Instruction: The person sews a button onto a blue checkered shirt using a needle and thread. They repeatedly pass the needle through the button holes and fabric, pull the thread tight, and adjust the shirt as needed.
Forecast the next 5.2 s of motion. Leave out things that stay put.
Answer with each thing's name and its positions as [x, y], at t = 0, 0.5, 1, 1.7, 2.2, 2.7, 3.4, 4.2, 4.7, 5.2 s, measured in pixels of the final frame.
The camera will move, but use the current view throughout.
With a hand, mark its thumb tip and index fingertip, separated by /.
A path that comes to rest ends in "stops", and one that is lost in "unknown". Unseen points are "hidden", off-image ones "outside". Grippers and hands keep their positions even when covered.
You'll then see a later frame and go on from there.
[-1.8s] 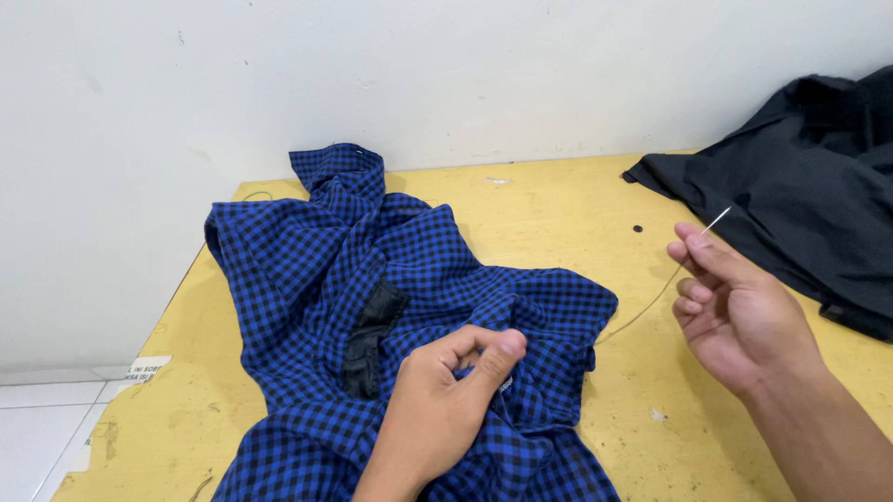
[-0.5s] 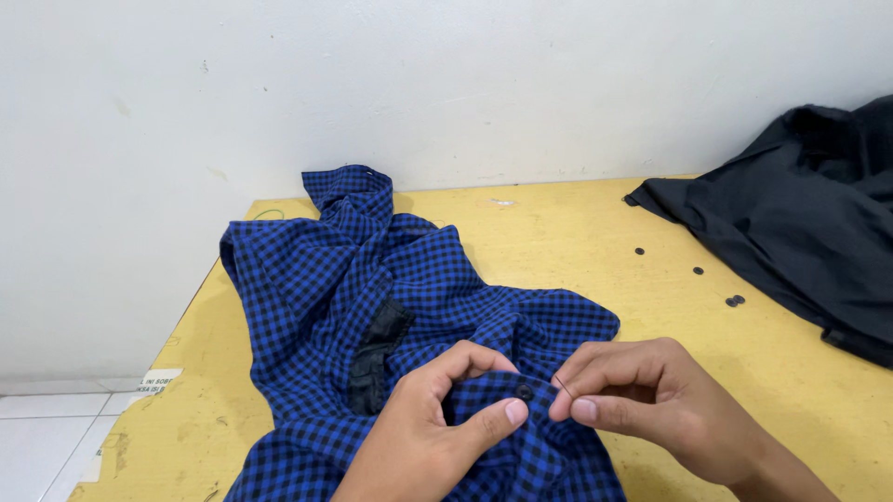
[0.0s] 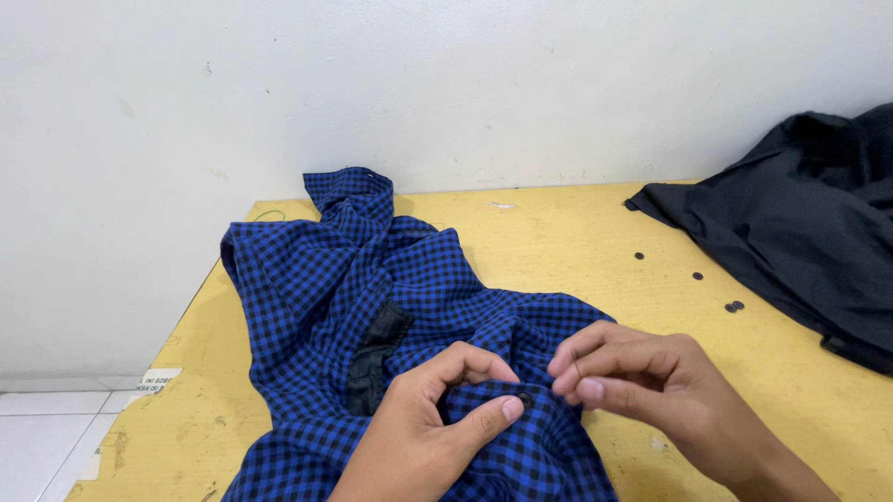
sewing needle with black thread: [553, 386] [540, 391] [541, 395] [539, 397] [535, 400] [541, 397] stops
small black button: [525, 399] [533, 407] [533, 411] [533, 413] [529, 417] [534, 411] stops
right hand: [587, 393]/[568, 402] [576, 406]/[552, 390] [567, 407]/[545, 399] [573, 406]/[548, 398] [569, 411]/[540, 399] [566, 409]/[548, 404] stops

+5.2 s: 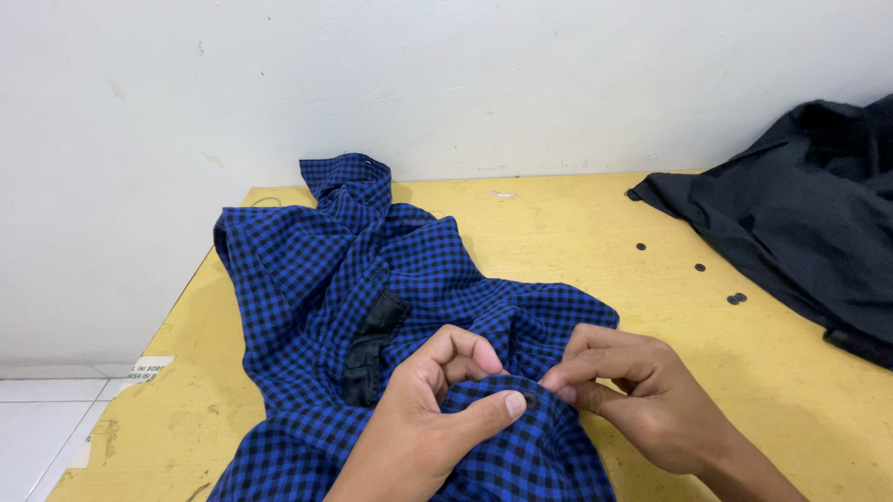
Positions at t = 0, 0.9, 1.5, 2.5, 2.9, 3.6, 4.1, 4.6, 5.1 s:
left hand: [518, 403]/[494, 375] [519, 408]/[500, 379] [520, 409]/[502, 382] [512, 404]/[506, 385] [516, 412]/[518, 386] [526, 418]/[527, 399] [524, 412]/[521, 396] [527, 408]/[516, 387] [525, 405]/[517, 389]
right hand: [566, 398]/[549, 395] [568, 398]/[551, 394] [568, 396]/[551, 392] [578, 399]/[565, 406] [590, 388]/[576, 389] [589, 381]/[562, 369] [590, 383]/[561, 371] [583, 381]/[556, 371] [579, 384]/[555, 373]

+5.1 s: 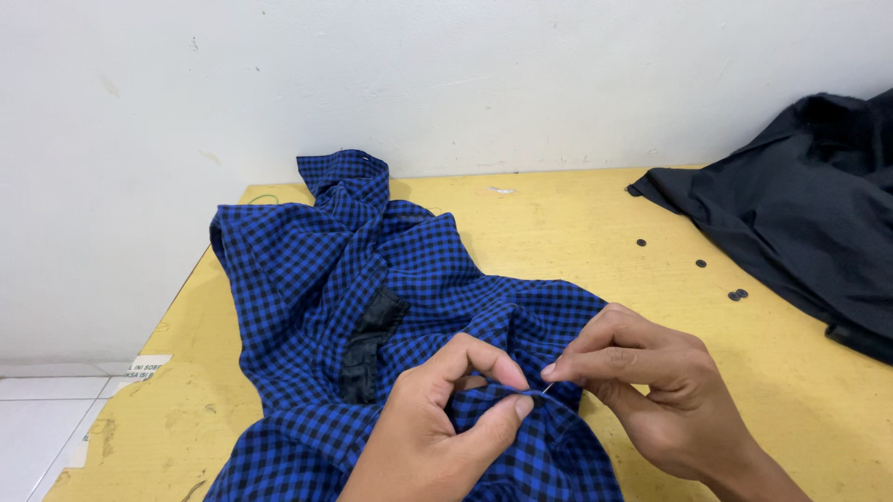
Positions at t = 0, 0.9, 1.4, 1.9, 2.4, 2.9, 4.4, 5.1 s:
sewing needle with black thread: [550, 386] [551, 381] [550, 386] [550, 387] [546, 385] [546, 387] [532, 377] [517, 392]
left hand: [524, 407]/[515, 389] [526, 408]/[514, 390] [523, 406]/[515, 387] [524, 408]/[515, 389] [523, 406]/[512, 389] [523, 407]/[511, 389] [521, 382]/[508, 365] [513, 373]/[513, 359]
right hand: [578, 384]/[555, 374] [585, 378]/[559, 368] [579, 384]/[555, 373] [583, 383]/[556, 372] [583, 386]/[553, 371] [580, 385]/[554, 374] [542, 384]/[542, 373] [522, 397]/[533, 390]

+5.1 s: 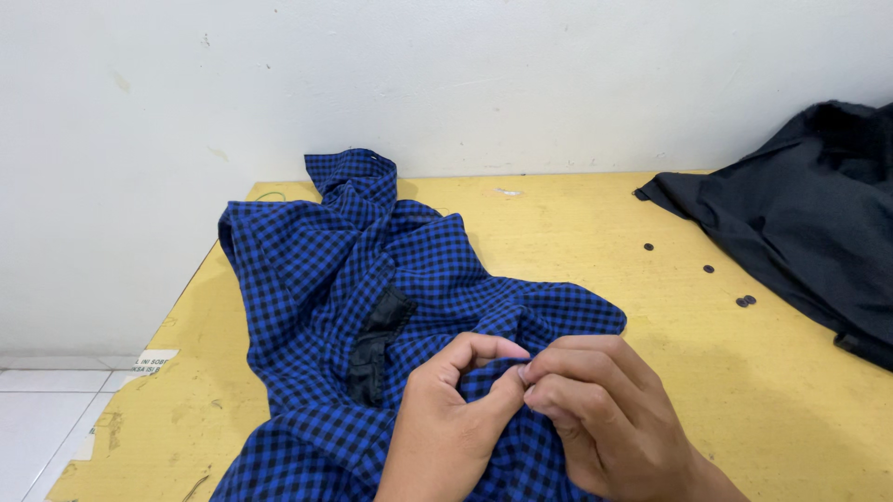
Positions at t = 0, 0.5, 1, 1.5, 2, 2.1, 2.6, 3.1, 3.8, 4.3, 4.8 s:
left hand: [523, 373]/[523, 359] [522, 376]/[522, 365] [507, 358]/[498, 339] [494, 351]/[485, 334] [508, 357]/[491, 334] [510, 359]/[488, 337] [507, 355]/[483, 339] [506, 354]/[482, 336] [508, 357]/[484, 336] [500, 358]/[495, 336] [492, 354]/[486, 336]
right hand: [532, 396]/[544, 389] [517, 410]/[533, 402] [586, 368]/[606, 314] [706, 268]/[717, 273] [541, 381]/[545, 348] [536, 375]/[538, 351] [616, 334]/[624, 326] [604, 341]/[613, 305] [553, 372]/[558, 360] [555, 384]/[566, 377] [574, 413]/[589, 407]

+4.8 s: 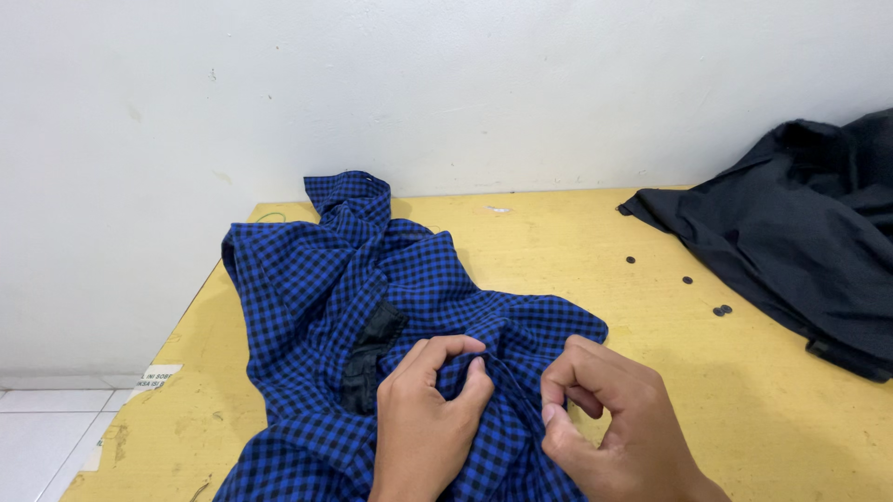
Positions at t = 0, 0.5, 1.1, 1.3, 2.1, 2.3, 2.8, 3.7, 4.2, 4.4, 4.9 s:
sewing needle with black thread: hidden hidden [585, 384] [572, 383] [516, 380] [519, 377] [512, 383] [514, 379] [521, 376] [509, 363] [516, 363]
small black button: [483, 358] [478, 356] [490, 353] [492, 357] [494, 360] [497, 360] [499, 362] [509, 372] [510, 366] [511, 369] [521, 374]
left hand: [478, 364]/[473, 346] [473, 359]/[466, 340] [482, 357]/[473, 338] [482, 362]/[474, 343] [487, 361]/[490, 354] [486, 362]/[490, 356] [490, 363]/[496, 361] [501, 377]/[494, 357] [502, 373]/[493, 348] [505, 376]/[498, 361] [513, 382]/[510, 361]
right hand: [555, 418]/[568, 412] [601, 393]/[607, 392] [635, 323]/[632, 325] [645, 314]/[621, 285] [550, 394]/[521, 366] [545, 416]/[539, 418] [521, 412]/[522, 421] [526, 404]/[525, 414] [528, 399]/[525, 373] [526, 400]/[526, 370] [564, 347]/[563, 340]

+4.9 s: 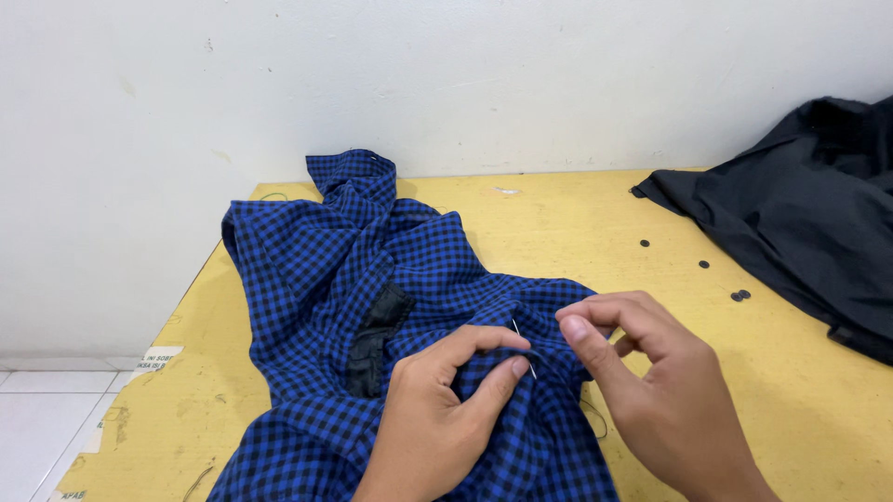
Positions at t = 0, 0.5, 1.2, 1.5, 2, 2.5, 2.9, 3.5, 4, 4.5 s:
sewing needle with black thread: [525, 349] [549, 373] [613, 319] hidden hidden hidden hidden hidden hidden hidden
left hand: [521, 367]/[518, 346] [541, 392]/[540, 369] [540, 395]/[538, 374] [533, 393]/[532, 375] [528, 393]/[528, 375] [523, 394]/[523, 378] [528, 399]/[527, 381] stops
right hand: [575, 331]/[573, 324] [558, 349]/[555, 372] [643, 289]/[628, 300] [631, 315]/[610, 293] [599, 319]/[598, 317] [621, 333]/[604, 296] [550, 389]/[552, 399] [594, 310]/[598, 321] [562, 383]/[544, 361] [571, 343]/[571, 347]

